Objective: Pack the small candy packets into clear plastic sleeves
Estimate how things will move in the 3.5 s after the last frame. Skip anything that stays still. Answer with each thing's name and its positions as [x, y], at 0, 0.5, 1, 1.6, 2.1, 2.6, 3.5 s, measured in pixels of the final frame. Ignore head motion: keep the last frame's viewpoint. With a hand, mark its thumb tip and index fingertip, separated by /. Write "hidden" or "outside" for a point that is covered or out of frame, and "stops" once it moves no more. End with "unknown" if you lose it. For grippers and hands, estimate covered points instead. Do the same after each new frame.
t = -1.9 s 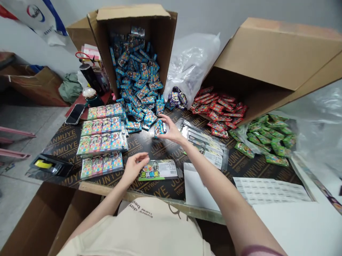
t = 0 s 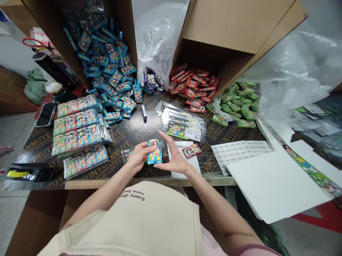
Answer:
clear plastic sleeve with printed label: [135, 154] [144, 151] [143, 148] [141, 148] [143, 153] [141, 146] [128, 149]
blue candy packet: [154, 151] [169, 142] [165, 146] [171, 143] [166, 151] hidden hidden
purple candy packet: [144, 113] [144, 113] [144, 113] [144, 113] [144, 113] [144, 113] [148, 137]
left hand: [159, 146]/[157, 145] [152, 162]/[153, 139] [148, 159]/[146, 132] [147, 159]/[142, 129] [147, 165]/[145, 134] [148, 156]/[138, 127] [152, 135]/[153, 138]
right hand: [153, 165]/[157, 134] [167, 150]/[168, 136] [164, 157]/[165, 138] [168, 154]/[169, 132] [166, 162]/[161, 141] [159, 150]/[158, 133] [151, 150]/[150, 125]

